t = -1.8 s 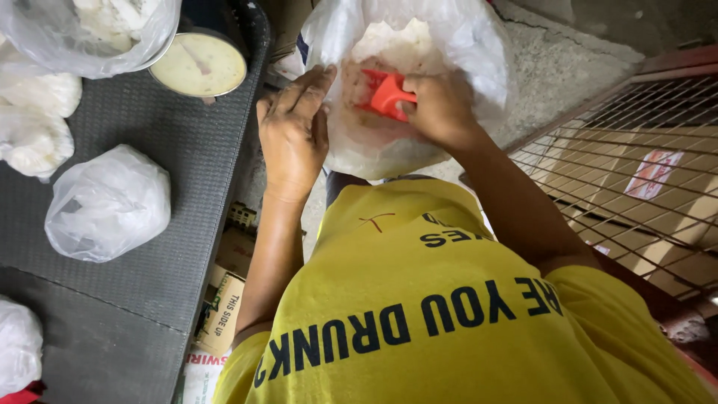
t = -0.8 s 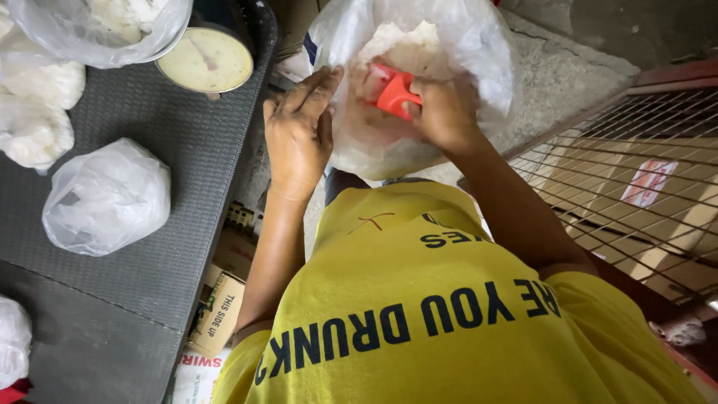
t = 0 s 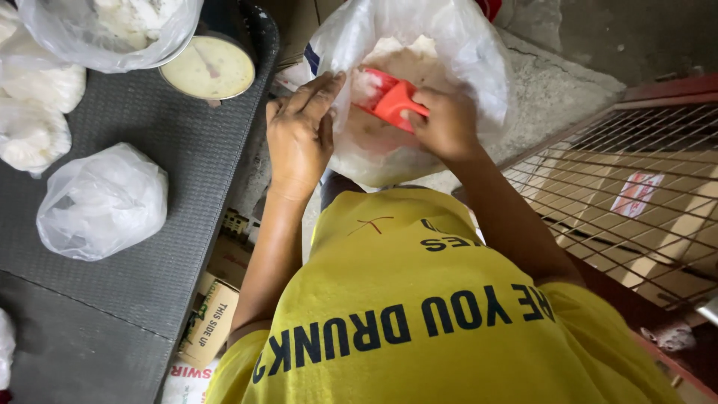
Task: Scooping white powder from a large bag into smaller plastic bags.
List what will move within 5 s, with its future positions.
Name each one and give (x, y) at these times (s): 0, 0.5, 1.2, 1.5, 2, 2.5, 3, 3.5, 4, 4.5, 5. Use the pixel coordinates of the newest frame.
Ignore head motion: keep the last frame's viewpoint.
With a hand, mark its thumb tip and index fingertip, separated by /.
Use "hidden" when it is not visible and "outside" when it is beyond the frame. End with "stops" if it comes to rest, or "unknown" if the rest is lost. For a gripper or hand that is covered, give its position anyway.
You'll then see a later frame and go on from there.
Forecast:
red plastic scoop: (389, 99) (404, 111) outside outside outside outside outside outside (477, 43) (428, 55) (406, 56)
large white sack with blue stripe: (408, 85) (334, 132) (253, 159) (253, 159) (253, 159) (253, 159) (253, 159) (253, 159) (253, 159) (443, 54) (437, 51)
left hand: (326, 114)/(339, 78) (289, 124)/(286, 92) (86, 77)/(24, 33) (132, 72)/(83, 42) (134, 47)/(90, 6) (118, 51)/(77, 16) (148, 60)/(132, 58) (168, 53)/outside (366, 100)/(369, 69) (347, 90)/(355, 40) (340, 88)/(356, 41)
right hand: (405, 116)/(416, 108) (441, 135)/(455, 131) outside outside outside outside outside outside (523, 80)/(528, 92) (441, 78)/(452, 69) (417, 76)/(424, 65)

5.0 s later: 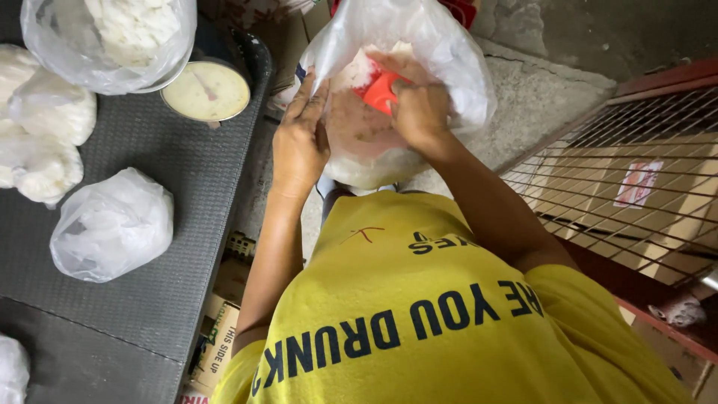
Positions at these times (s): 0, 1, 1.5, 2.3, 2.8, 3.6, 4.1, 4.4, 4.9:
red plastic scoop: (379, 88) (369, 112) (360, 114) (406, 127) (175, 54) (93, 40) (100, 52) (106, 65) (103, 35)
large white sack with blue stripe: (395, 90) (392, 96) (389, 98) (374, 106) (341, 133) stops
left hand: (316, 122)/(326, 82) (313, 127)/(325, 86) (311, 129)/(325, 87) (290, 126)/(297, 85) (129, 120)/(81, 90) (123, 113)/(75, 91) (116, 117)/(70, 92) (114, 122)/(64, 92) (135, 121)/(76, 91)
right hand: (391, 105)/(396, 95) (379, 125)/(385, 116) (371, 126)/(378, 115) (443, 147)/(458, 143) (231, 70)/(240, 48) (124, 22)/(124, 24) (122, 35)/(124, 35) (132, 52)/(144, 49) (160, 36)/(156, 30)

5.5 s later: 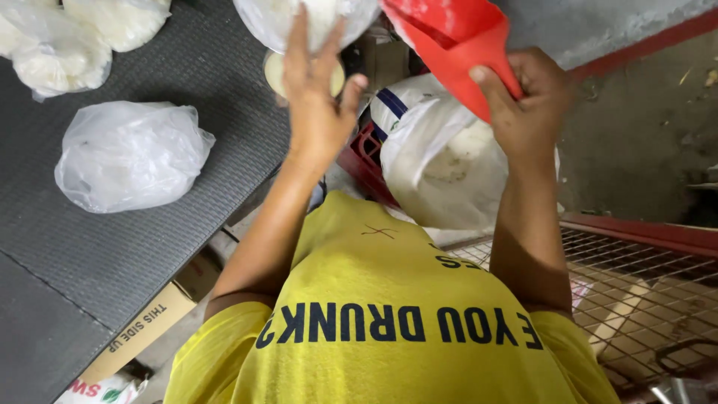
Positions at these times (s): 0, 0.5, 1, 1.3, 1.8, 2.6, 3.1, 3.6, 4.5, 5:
red plastic scoop: (458, 43) (539, 110) (465, 134) (434, 116) (430, 129) (440, 139) (505, 153) (438, 30) outside hidden
large white sack with blue stripe: (454, 159) (454, 159) (470, 128) (473, 127) (472, 132) (476, 135) (458, 133) (445, 164) stops
left hand: (357, 77)/(335, 20) (417, 134)/(433, 107) (393, 132)/(426, 95) (396, 135)/(426, 99) (397, 135)/(427, 103) (403, 137)/(435, 103) (405, 125)/(432, 98) (300, 50)/(295, 3) (331, 62)/(345, 55) (329, 43)/(349, 39)
right hand: (479, 70)/(492, 73) (556, 146)/(563, 155) (478, 154)/(491, 147) (438, 134)/(448, 126) (437, 144)/(447, 137) (451, 158)/(462, 157) (536, 190)/(545, 195) (471, 67)/(497, 52) outside unknown

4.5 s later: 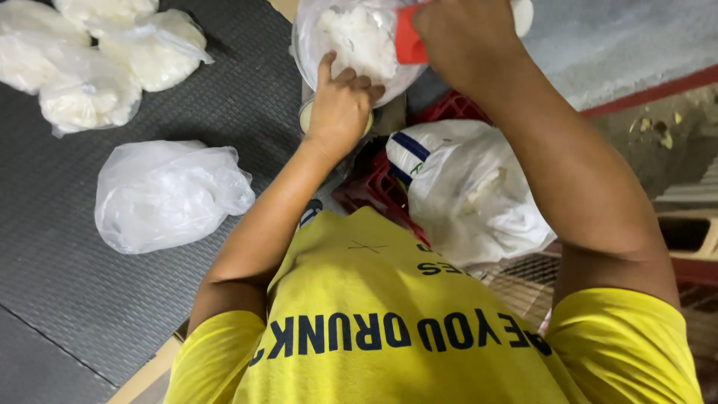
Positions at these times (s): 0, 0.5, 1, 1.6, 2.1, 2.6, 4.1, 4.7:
red plastic scoop: (411, 35) hidden hidden (480, 183) (478, 182) (454, 171) (481, 182) (467, 137)
large white sack with blue stripe: (471, 193) (471, 193) (471, 193) (461, 157) (466, 166) (465, 161) (467, 155) (428, 182)
left hand: (367, 99)/(379, 92) (367, 83)/(385, 79) (374, 88)/(396, 74) (425, 160)/(400, 165) (401, 161)/(381, 166) (411, 170)/(394, 169) (416, 173)/(438, 138) (364, 156)/(374, 126)

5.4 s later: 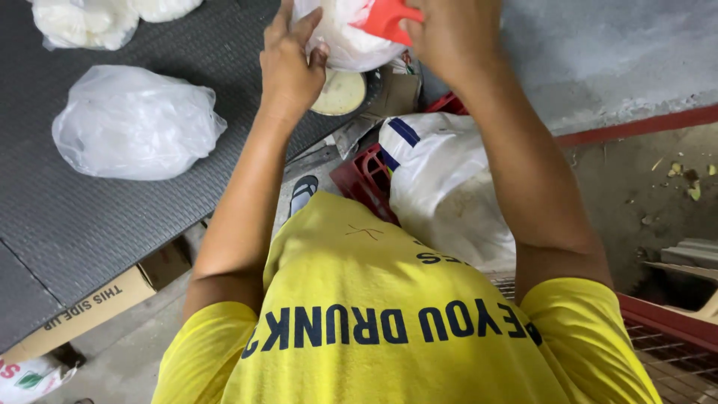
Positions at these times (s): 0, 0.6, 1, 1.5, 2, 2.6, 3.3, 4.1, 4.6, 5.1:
red plastic scoop: (384, 18) (390, 24) (372, 32) (414, 30) (438, 39) (544, 163) (465, 177) (457, 171) (481, 185) (518, 166)
large white sack with blue stripe: (451, 189) (451, 189) (451, 189) (451, 189) (451, 189) (451, 189) (471, 161) (464, 166) (465, 165) (445, 182)
left hand: (324, 52)/(319, 12) (322, 63)/(317, 26) (327, 70)/(318, 29) (345, 75)/(363, 49) (351, 80)/(367, 74) (444, 171)/(468, 151) (426, 165)/(465, 139) (431, 171)/(471, 144) (448, 159)/(481, 133) (382, 119)/(397, 76)
right hand: (401, 27)/(407, 3) (405, 40)/(411, 19) (399, 51)/(405, 27) (442, 41)/(440, 26) (471, 64)/(488, 48) (556, 200)/(563, 206) (475, 190)/(477, 186) (462, 190)/(471, 184) (496, 211)/(503, 211) (548, 202)/(557, 200)

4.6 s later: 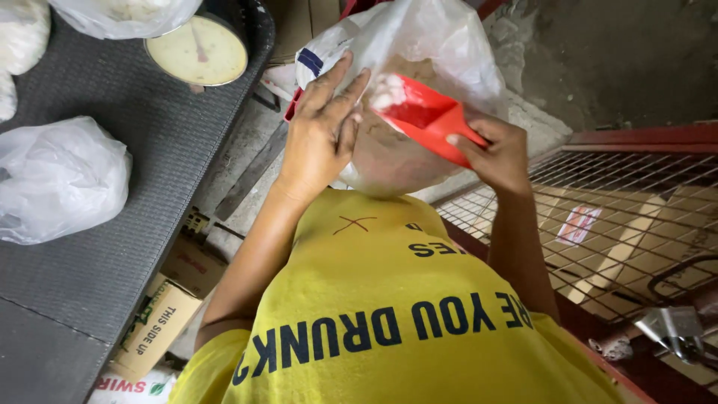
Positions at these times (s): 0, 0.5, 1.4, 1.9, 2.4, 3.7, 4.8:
red plastic scoop: (426, 116) (429, 92) outside hidden hidden (398, 96) (399, 118)
large white sack with blue stripe: (406, 97) (397, 123) (397, 123) (397, 123) (397, 123) (384, 100) (387, 99)
left hand: (351, 118)/(366, 75) (255, 111)/(231, 62) (176, 72)/(122, 39) (167, 64)/(116, 30) (171, 62)/(109, 24) (344, 147)/(332, 86) (346, 150)/(335, 92)
right hand: (452, 137)/(462, 134) (478, 121)/(489, 113) outside unknown

